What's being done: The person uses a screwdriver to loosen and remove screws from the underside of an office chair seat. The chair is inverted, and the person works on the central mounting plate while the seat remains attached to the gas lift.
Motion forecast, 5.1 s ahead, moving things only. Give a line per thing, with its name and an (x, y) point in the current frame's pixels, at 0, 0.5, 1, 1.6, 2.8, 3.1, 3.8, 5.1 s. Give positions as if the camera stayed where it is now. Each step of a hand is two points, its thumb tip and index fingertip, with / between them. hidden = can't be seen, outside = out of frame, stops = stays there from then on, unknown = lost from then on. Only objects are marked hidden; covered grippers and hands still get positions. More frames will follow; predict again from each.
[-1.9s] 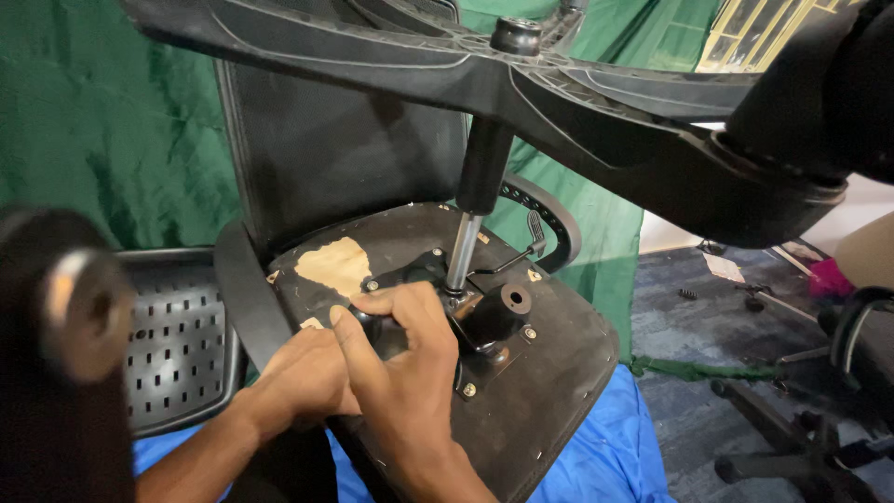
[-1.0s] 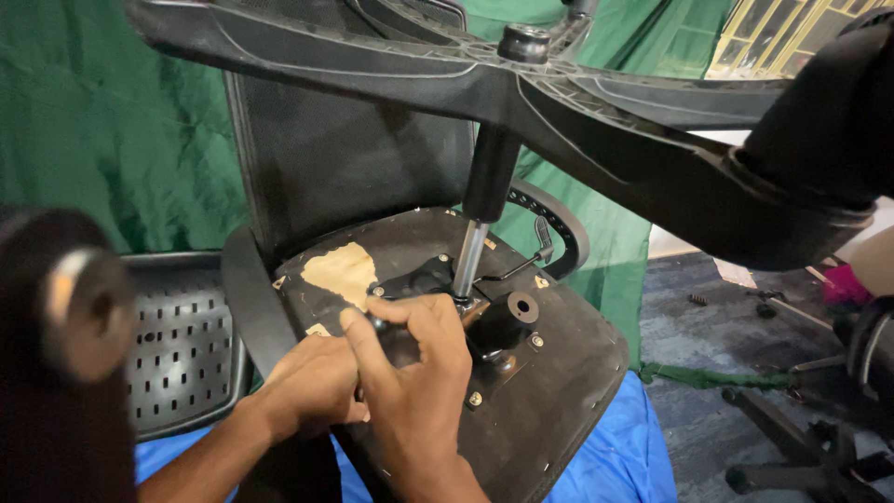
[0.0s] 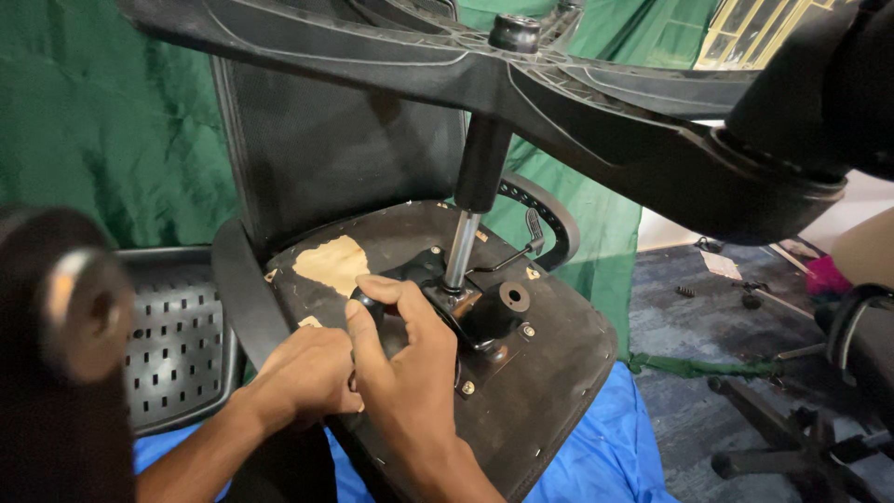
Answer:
right hand: (349, 308)/(363, 289) (340, 309)/(371, 302) (355, 306)/(361, 281) (363, 302)/(363, 292) (367, 294)/(372, 280) (346, 304)/(366, 290) (363, 298)/(366, 284) (366, 301)/(366, 288)

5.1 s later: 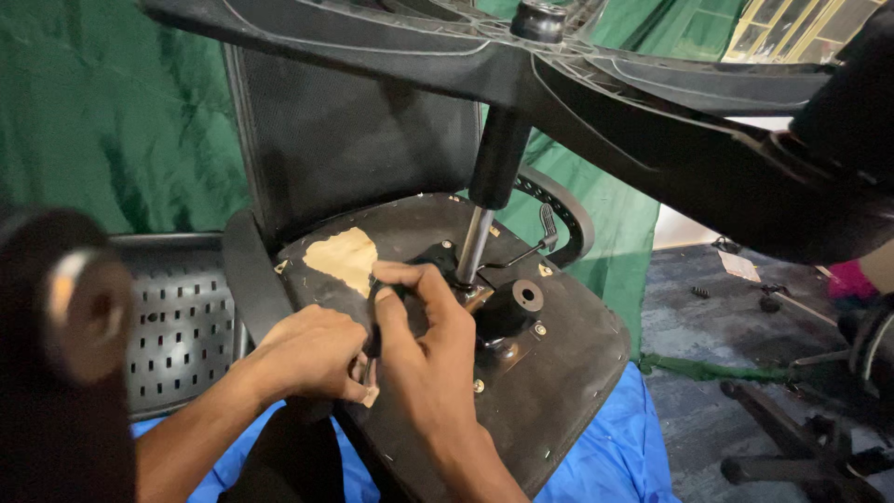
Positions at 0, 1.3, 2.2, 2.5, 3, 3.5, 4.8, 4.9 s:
right hand: (381, 295)/(380, 281) (383, 293)/(387, 276) (377, 288)/(385, 272) (367, 292)/(388, 284) (360, 291)/(380, 282) (360, 292)/(372, 282) (361, 284)/(377, 275) (379, 284)/(385, 269)

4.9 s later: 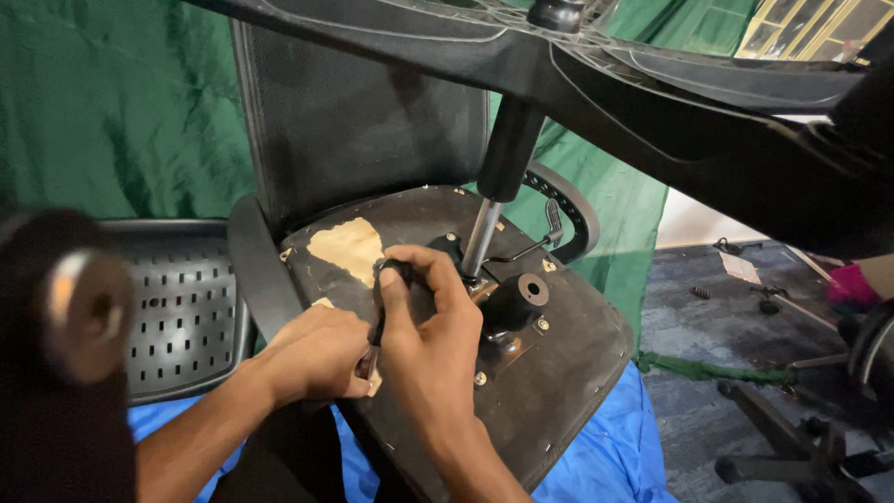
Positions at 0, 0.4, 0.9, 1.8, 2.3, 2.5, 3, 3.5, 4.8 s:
right hand: (386, 276)/(392, 261) (382, 277)/(393, 270) (381, 279)/(389, 264) (384, 278)/(389, 263) (385, 278)/(389, 260) (360, 286)/(388, 270) (362, 281)/(390, 271) stops

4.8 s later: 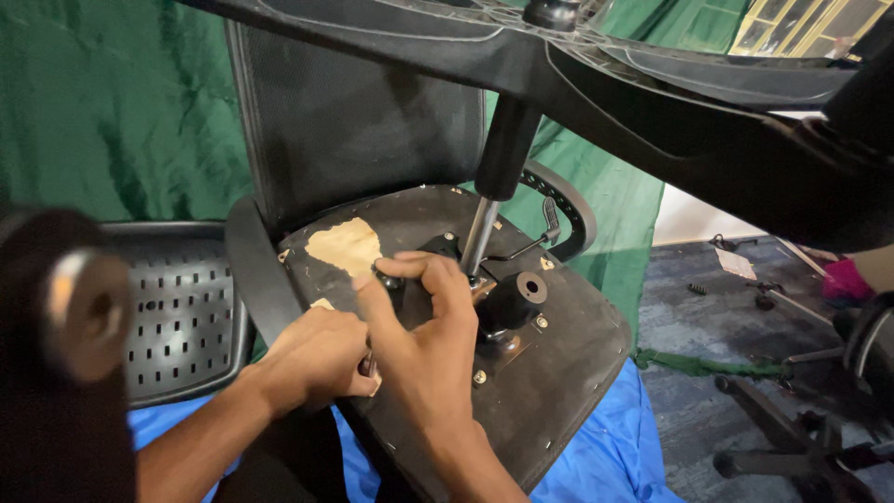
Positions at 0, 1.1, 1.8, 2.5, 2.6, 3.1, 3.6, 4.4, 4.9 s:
left hand: (371, 380)/(361, 373) (368, 379)/(352, 377) (369, 377)/(342, 368) (367, 385)/(360, 369) (373, 382)/(358, 364) (364, 382)/(363, 370) (370, 380)/(350, 369) (370, 375)/(354, 371) (372, 382)/(359, 368)
right hand: (367, 280)/(389, 269) (368, 285)/(381, 261) (388, 275)/(403, 255) (379, 279)/(389, 262) (375, 280)/(385, 263) (363, 295)/(380, 281) (370, 291)/(395, 286) (348, 298)/(376, 293) (370, 304)/(378, 286)

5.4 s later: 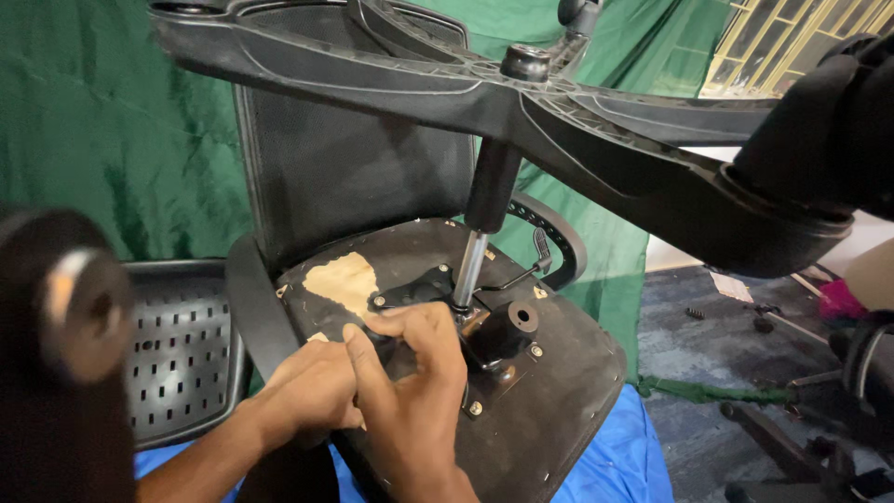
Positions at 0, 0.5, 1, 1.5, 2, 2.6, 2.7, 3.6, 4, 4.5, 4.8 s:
right hand: (352, 335)/(375, 325) (360, 332)/(381, 320) (366, 322)/(377, 308) (358, 331)/(382, 320) (371, 324)/(379, 313) (357, 321)/(388, 322) (370, 320)/(388, 311) (372, 315)/(376, 305) (367, 322)/(376, 303) (361, 327)/(379, 310) (365, 319)/(367, 304)

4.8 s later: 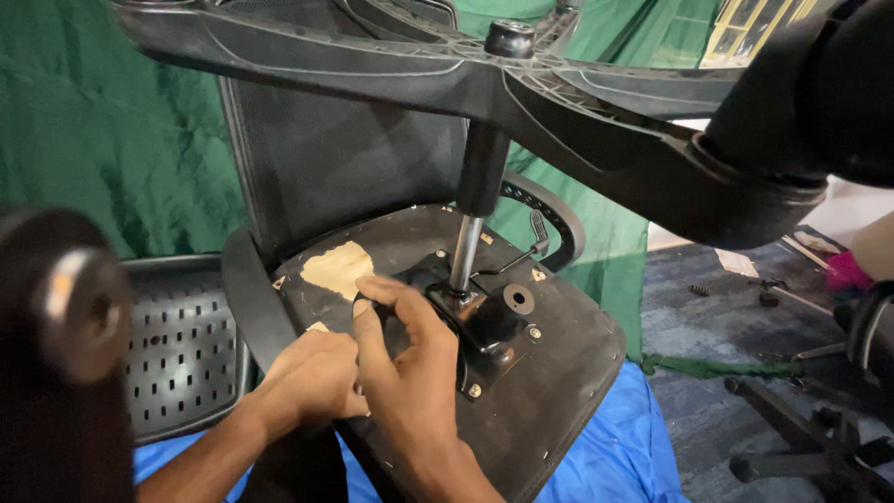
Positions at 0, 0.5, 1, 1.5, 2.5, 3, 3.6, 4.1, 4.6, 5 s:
right hand: (359, 308)/(361, 293) (340, 322)/(363, 313) (341, 310)/(359, 299) (343, 316)/(363, 299) (346, 312)/(352, 294) (341, 320)/(351, 307) (347, 311)/(362, 303) (347, 308)/(359, 299) (334, 318)/(346, 304) (323, 321)/(338, 306)

